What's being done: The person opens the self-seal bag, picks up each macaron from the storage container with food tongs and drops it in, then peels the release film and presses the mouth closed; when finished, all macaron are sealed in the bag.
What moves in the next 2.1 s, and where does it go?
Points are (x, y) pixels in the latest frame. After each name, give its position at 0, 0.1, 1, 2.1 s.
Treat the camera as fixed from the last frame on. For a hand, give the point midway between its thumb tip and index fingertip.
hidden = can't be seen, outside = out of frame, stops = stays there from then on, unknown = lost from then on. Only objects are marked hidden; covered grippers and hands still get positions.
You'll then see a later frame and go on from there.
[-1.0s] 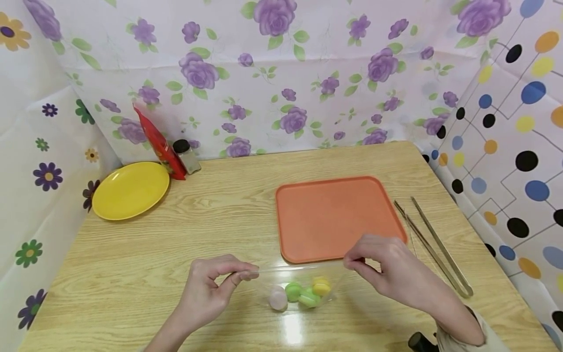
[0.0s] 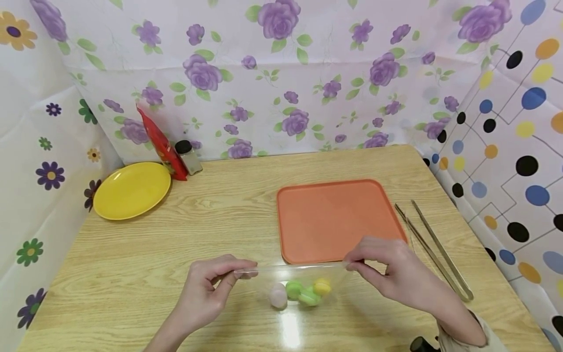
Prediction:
clear self-seal bag of macarons: (296, 286) (294, 284) (244, 265) (227, 253)
left hand: (248, 268) (246, 266) (191, 243) (174, 235)
right hand: (341, 265) (339, 264) (282, 235) (263, 227)

